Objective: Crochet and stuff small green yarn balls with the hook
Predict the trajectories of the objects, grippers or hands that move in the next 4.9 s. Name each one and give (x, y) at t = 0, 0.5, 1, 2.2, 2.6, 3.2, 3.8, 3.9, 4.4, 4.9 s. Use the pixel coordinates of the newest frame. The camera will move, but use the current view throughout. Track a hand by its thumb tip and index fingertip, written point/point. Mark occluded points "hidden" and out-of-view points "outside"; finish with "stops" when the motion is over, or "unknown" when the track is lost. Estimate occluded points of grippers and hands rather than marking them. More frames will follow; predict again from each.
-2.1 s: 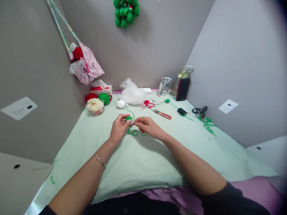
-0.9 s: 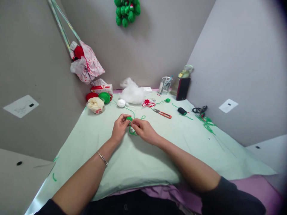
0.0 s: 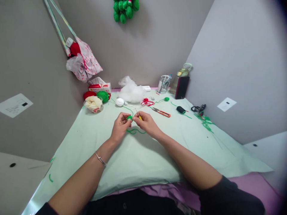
yellow-handled crochet hook: (140, 118) (142, 118) (142, 128) hidden (146, 129) hidden hidden hidden hidden (153, 121)
left hand: (133, 118)/(131, 117) (135, 120)/(134, 116) (133, 118)/(131, 114) (132, 117)/(132, 116) (129, 117)/(129, 114) (128, 114)/(126, 113) (131, 116)/(130, 115) (132, 118)/(130, 116) (135, 119)/(130, 117) (131, 116)/(131, 115)
right hand: (132, 117)/(136, 120) (134, 119)/(137, 120) (134, 120)/(133, 125) (131, 125)/(135, 128) (132, 121)/(128, 127) (143, 115)/(140, 114) (138, 110)/(137, 115) (136, 113)/(136, 117) (134, 119)/(136, 126) (131, 124)/(129, 128)

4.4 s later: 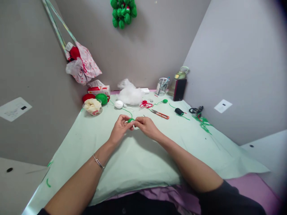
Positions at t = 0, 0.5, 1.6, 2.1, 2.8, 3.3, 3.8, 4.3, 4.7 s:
small green crocheted ball: (131, 121) (128, 122) (128, 121) (127, 122) (124, 117) (126, 119) (126, 118) (127, 120) (128, 120)
yellow-handled crochet hook: hidden (151, 124) (151, 124) (151, 124) (150, 121) (150, 121) (148, 125) (142, 133) (141, 129)
left hand: (134, 121)/(129, 120) (130, 119)/(130, 117) (131, 120)/(132, 117) (130, 119)/(131, 117) (126, 116)/(123, 114) (130, 120)/(126, 117) (129, 118)/(128, 116) (130, 120)/(130, 116) (131, 121)/(131, 116)
right hand: (133, 122)/(135, 129) (130, 126)/(128, 130) (131, 122)/(130, 128) (130, 126)/(127, 129) (147, 122)/(148, 118) (147, 122)/(148, 117) (142, 120)/(141, 121) (133, 125)/(130, 130) (132, 123)/(131, 128)

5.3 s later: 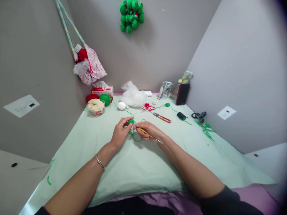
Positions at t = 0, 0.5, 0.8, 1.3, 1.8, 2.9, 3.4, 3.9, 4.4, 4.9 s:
small green crocheted ball: (131, 122) (132, 124) (132, 124) (125, 118) (132, 123) (132, 126) (128, 121) (118, 119) (128, 123) (133, 124)
yellow-handled crochet hook: (145, 132) hidden hidden hidden hidden (157, 130) (157, 130) (157, 130) (157, 130) (150, 120)
left hand: (134, 123)/(135, 118) (135, 122)/(135, 122) (134, 124)/(135, 122) (129, 119)/(124, 117) (136, 123)/(136, 121) (136, 124)/(136, 123) (130, 119)/(131, 118) (121, 114)/(122, 113) (133, 121)/(132, 123) (134, 122)/(137, 121)
right hand: (135, 125)/(134, 129) (134, 128)/(135, 132) (133, 129)/(135, 133) (139, 132)/(138, 137) (136, 124)/(136, 127) (135, 128)/(135, 131) (134, 130)/(137, 135) (220, 179)/(219, 190) (158, 120)/(155, 122) (147, 124)/(150, 126)

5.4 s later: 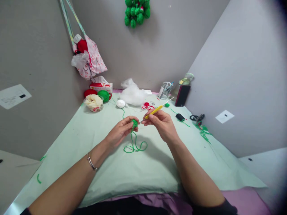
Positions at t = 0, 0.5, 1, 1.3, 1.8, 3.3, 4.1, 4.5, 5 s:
small green crocheted ball: (135, 124) (137, 125) (135, 127) (134, 126) (133, 125) (145, 138) (143, 137) (142, 136) (142, 138)
yellow-handled crochet hook: (155, 111) (149, 114) (153, 112) (156, 111) (158, 114) (161, 141) (161, 145) (161, 144) (168, 143)
left hand: (136, 122)/(139, 121) (138, 124)/(140, 124) (138, 124)/(138, 125) (137, 124)/(139, 124) (136, 122)/(138, 122) (102, 104)/(119, 106) (145, 142)/(140, 126) (143, 140)/(139, 120) (138, 139)/(139, 123)
right hand: (149, 115)/(147, 115) (143, 118)/(143, 117) (146, 114)/(146, 114) (149, 112)/(148, 112) (150, 115)/(148, 115) (147, 136)/(147, 133) (147, 137)/(146, 135) (147, 136)/(145, 133) (153, 135)/(151, 131)

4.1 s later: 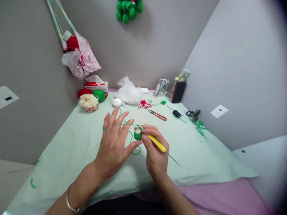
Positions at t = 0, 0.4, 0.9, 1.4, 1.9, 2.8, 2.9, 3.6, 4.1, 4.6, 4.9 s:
small green crocheted ball: (138, 135) (137, 134) (137, 137) (137, 139) (136, 139) (137, 143) (137, 144) (137, 145) (137, 145) (136, 146) (136, 150)
yellow-handled crochet hook: (157, 143) (156, 142) (163, 140) (164, 141) (164, 141) (167, 136) (167, 136) (168, 139) (169, 143) (167, 146) (165, 147)
left hand: (141, 140)/(135, 124) (139, 138)/(134, 119) (134, 137)/(135, 121) (135, 139)/(137, 124) (136, 140)/(138, 126) (137, 142)/(138, 131) (139, 143)/(139, 131) (139, 145)/(139, 131) (139, 144)/(137, 127) (139, 144)/(129, 119) (139, 149)/(128, 118)
right hand: (142, 135)/(142, 133) (142, 134)/(140, 131) (148, 133)/(146, 129) (149, 135)/(146, 131) (149, 135)/(146, 132) (157, 132)/(152, 131) (157, 133)/(152, 132) (157, 136)/(151, 138) (156, 139)/(149, 140) (153, 142)/(145, 143) (151, 144)/(145, 148)

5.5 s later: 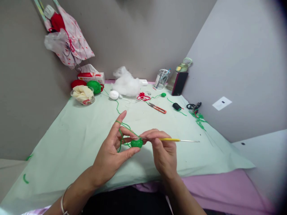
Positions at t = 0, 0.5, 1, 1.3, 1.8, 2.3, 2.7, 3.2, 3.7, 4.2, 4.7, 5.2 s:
small green crocheted ball: (137, 143) (137, 148) (134, 147) (137, 146) (137, 149) (134, 148) (131, 146) (137, 148) (138, 148) (138, 149) (137, 151) (136, 153)
yellow-handled crochet hook: (166, 140) (167, 133) (162, 150) (171, 142) (170, 135) (165, 142) (160, 149) (164, 165) (167, 137) (165, 146) (168, 137) (169, 141)
left hand: (140, 145)/(125, 111) (140, 150)/(135, 116) (137, 147)/(134, 118) (140, 147)/(131, 116) (141, 151)/(136, 118) (135, 149)/(137, 122) (132, 146)/(133, 123) (141, 149)/(135, 125) (141, 152)/(136, 123) (141, 152)/(127, 119) (142, 155)/(128, 120) (141, 156)/(134, 123)
right hand: (154, 137)/(147, 138) (156, 137)/(148, 140) (146, 148)/(137, 148) (155, 141)/(148, 141) (160, 139)/(152, 142) (149, 145)/(142, 147) (144, 148)/(137, 149) (145, 153)/(138, 153) (157, 139)/(149, 141) (150, 146)/(143, 145) (159, 139)/(151, 142) (158, 145)/(150, 148)

